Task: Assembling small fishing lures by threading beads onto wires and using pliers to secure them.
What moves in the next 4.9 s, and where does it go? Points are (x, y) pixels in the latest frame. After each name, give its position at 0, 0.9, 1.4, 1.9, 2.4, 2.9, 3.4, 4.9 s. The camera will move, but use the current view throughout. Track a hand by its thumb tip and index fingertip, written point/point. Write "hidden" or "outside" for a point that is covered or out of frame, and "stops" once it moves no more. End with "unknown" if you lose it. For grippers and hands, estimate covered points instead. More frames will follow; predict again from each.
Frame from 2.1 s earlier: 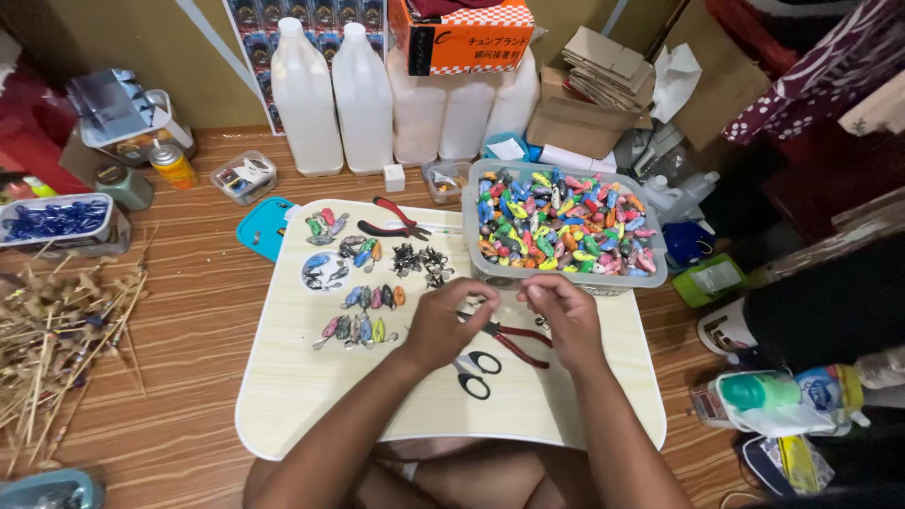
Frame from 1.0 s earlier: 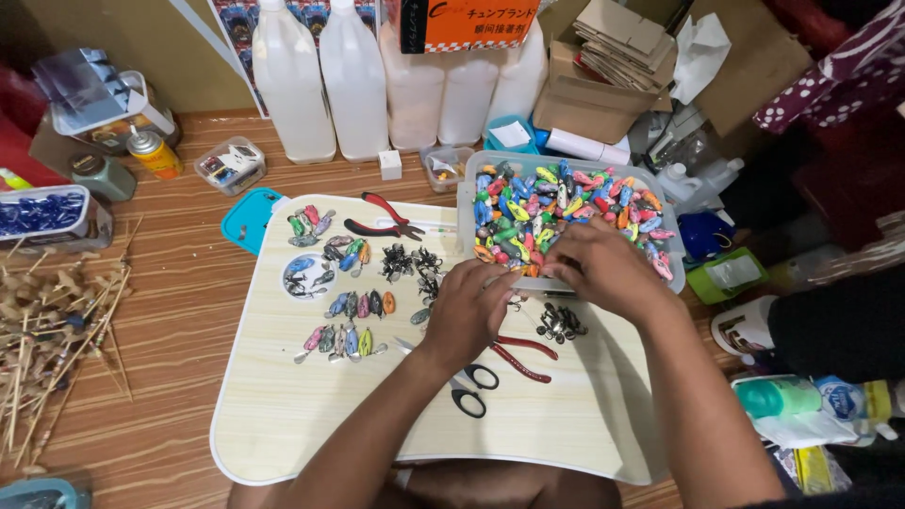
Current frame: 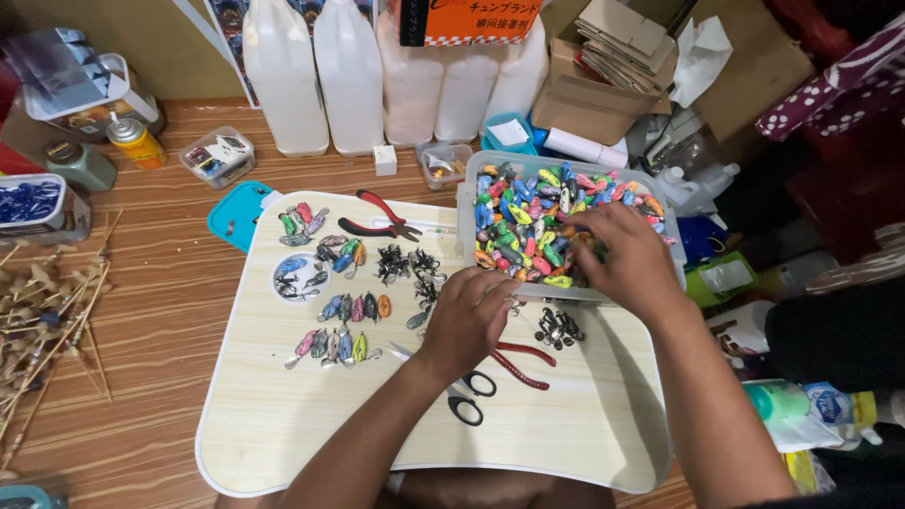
right hand: (578, 249)/(564, 225) (547, 276)/(545, 257) (549, 274)/(553, 258) (561, 247)/(558, 233) (574, 239)/(577, 235) (565, 255)/(571, 252) (566, 260)/(566, 252) (578, 253)/(578, 240)

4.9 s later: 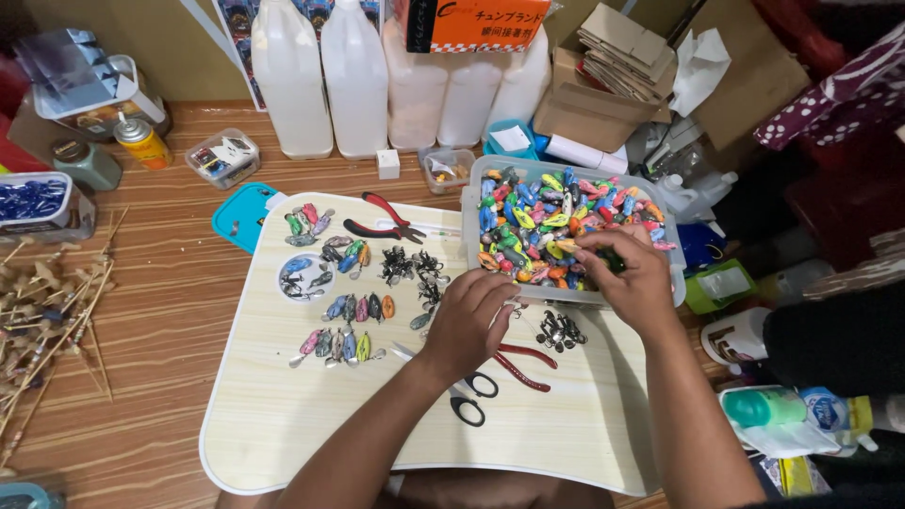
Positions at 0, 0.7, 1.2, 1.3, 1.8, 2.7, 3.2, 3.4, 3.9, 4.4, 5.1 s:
orange lure body: hidden hidden hidden hidden hidden hidden hidden (581, 233) (552, 295) (507, 353) (426, 373)
left hand: (513, 304)/(521, 285) (513, 303)/(520, 284) (516, 305)/(522, 286) (515, 305)/(522, 287) (514, 304)/(523, 285) (515, 301)/(522, 284) (517, 303)/(527, 283) (519, 303)/(528, 283) (505, 320)/(511, 302) (455, 423)/(461, 398) (417, 389)/(418, 361)
right hand: (578, 257)/(579, 243) (533, 271)/(541, 259) (542, 264)/(545, 256) (561, 258)/(563, 252) (636, 251)/(642, 241) (615, 255)/(634, 249) (582, 244)/(579, 220) (576, 241)/(581, 225) (547, 301)/(556, 286) (504, 367)/(515, 340) (435, 388)/(443, 351)

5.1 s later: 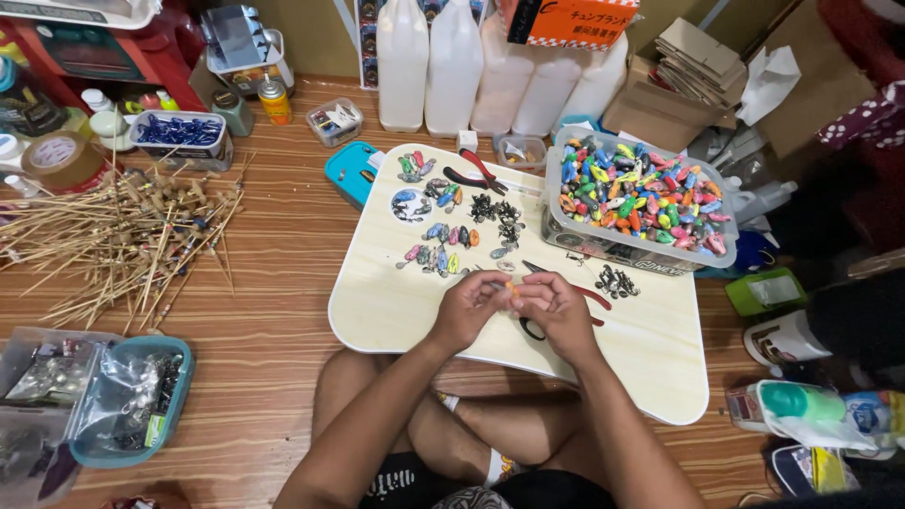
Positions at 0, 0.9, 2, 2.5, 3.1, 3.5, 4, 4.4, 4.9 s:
orange lure body: (512, 288) (445, 269) (534, 293) (550, 305) (551, 309) (553, 305) (594, 295) (573, 299) (554, 312)
left hand: (507, 294)/(509, 275) (455, 280)/(443, 257) (530, 296)/(527, 284) (539, 311)/(544, 297) (533, 309)/(545, 301) (543, 314)/(545, 301) (480, 267)/(490, 268) (525, 299)/(522, 291) (552, 317)/(544, 325)
right hand: (516, 304)/(526, 277) (485, 238)/(483, 230) (529, 305)/(535, 286) (542, 314)/(547, 295) (545, 310)/(548, 302) (550, 308)/(550, 303) (602, 295)/(596, 295) (574, 301)/(573, 295) (555, 317)/(552, 312)

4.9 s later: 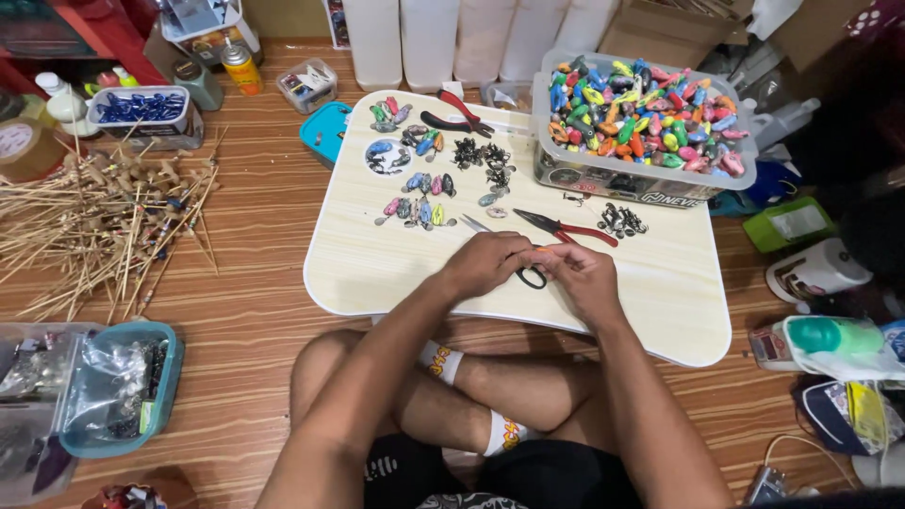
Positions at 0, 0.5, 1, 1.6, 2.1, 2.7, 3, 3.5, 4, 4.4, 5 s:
orange lure body: (539, 250) (539, 248) (540, 249) (536, 245) (534, 243) (533, 241) (536, 237) (530, 236) (515, 219) (515, 220) (492, 208)
black-handled scissors: (519, 263) (519, 263) (519, 263) (519, 263) (519, 263) (519, 263) (519, 263) (519, 263) (519, 263) (520, 255) (580, 258)
left hand: (534, 254)/(528, 265) (524, 244)/(518, 258) (529, 245)/(527, 255) (533, 256)/(539, 237) (530, 249)/(531, 241) (527, 245)/(529, 239) (519, 231)/(522, 227) (522, 237)/(528, 221) (516, 228)/(516, 208) (504, 219)/(515, 205) (483, 204)/(487, 184)
right hand: (541, 257)/(539, 252) (554, 249)/(549, 253) (551, 248)/(545, 251) (545, 249)/(539, 244) (542, 244)/(536, 250) (539, 249)/(542, 242) (550, 241)/(549, 238) (526, 250)/(538, 237) (532, 256)/(540, 237) (529, 265)/(546, 262) (584, 286)/(592, 272)

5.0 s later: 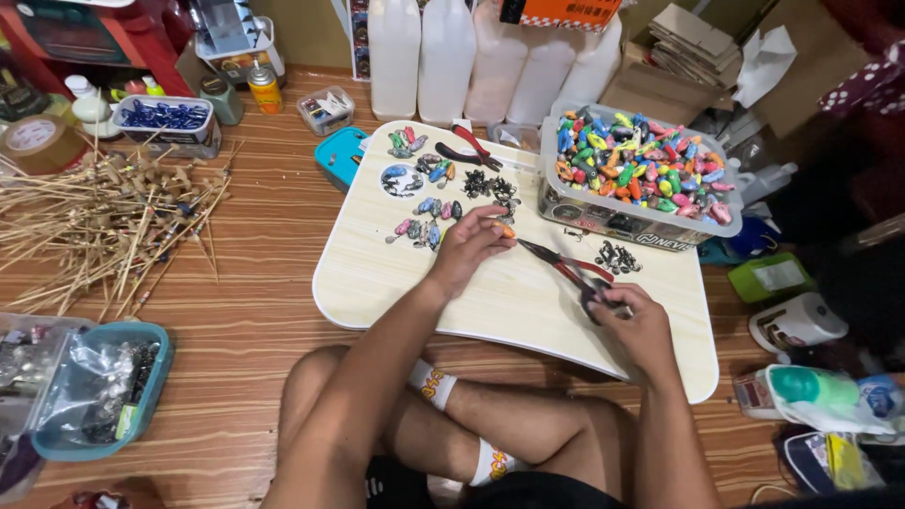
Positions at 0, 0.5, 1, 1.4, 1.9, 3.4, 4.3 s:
orange lure body: (506, 232) (506, 227) (499, 216) (507, 203) (506, 199) (508, 207) (505, 208)
black-handled scissors: (583, 287) (538, 273) (529, 271) (531, 260) (528, 263) stops
left hand: (498, 227)/(504, 209) (494, 219)/(507, 210) (487, 209)/(500, 195) (497, 196)/(509, 183) (497, 197)/(509, 183) (500, 204)/(512, 190) (500, 205)/(509, 192)
right hand: (587, 312)/(595, 300) (541, 296)/(536, 312) (536, 300)/(536, 318) (538, 293)/(536, 311) (537, 296)/(534, 314) (525, 298)/(535, 317) (530, 297)/(539, 318)

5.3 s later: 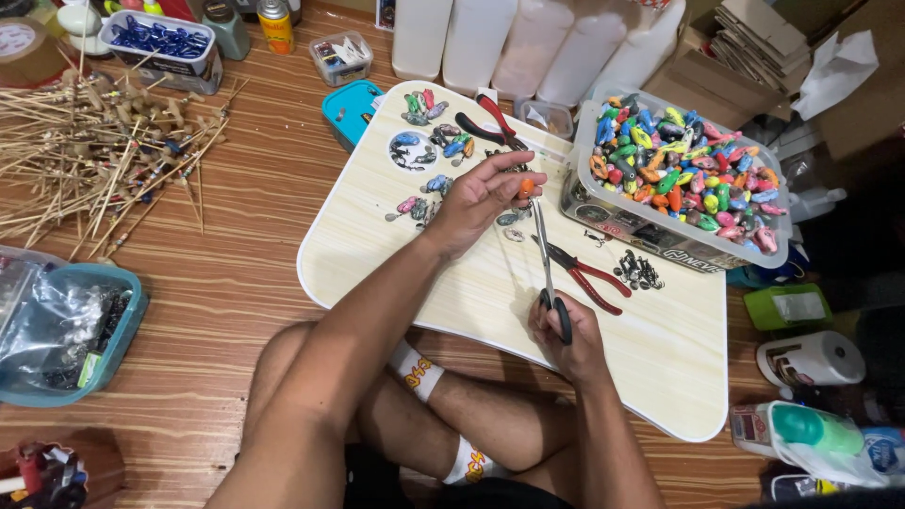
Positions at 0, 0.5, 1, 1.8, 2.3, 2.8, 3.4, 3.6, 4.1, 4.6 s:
orange lure body: (526, 188) (531, 197) (538, 214) (542, 233) (538, 239) (538, 239) (539, 241) (540, 241) (547, 220) (548, 216)
black-handled scissors: (547, 273) (548, 270) (568, 260) (559, 253) (556, 252) (556, 252) (556, 255) (556, 255) (592, 256) (594, 251)
left hand: (515, 180)/(528, 154) (523, 190)/(539, 179) (536, 208)/(546, 196) (540, 227)/(545, 212) (538, 229)/(543, 215) (539, 230)/(546, 213) (540, 231)/(543, 212) (542, 230)/(543, 211) (551, 232)/(552, 208) (549, 230)/(552, 207)
right hand: (552, 309)/(542, 323) (550, 309)/(541, 323) (557, 299)/(586, 297) (548, 297)/(584, 294) (547, 298)/(581, 297) (549, 296)/(578, 300) (547, 297)/(575, 306) (547, 299)/(577, 309) (574, 288)/(590, 299) (578, 284)/(593, 294)

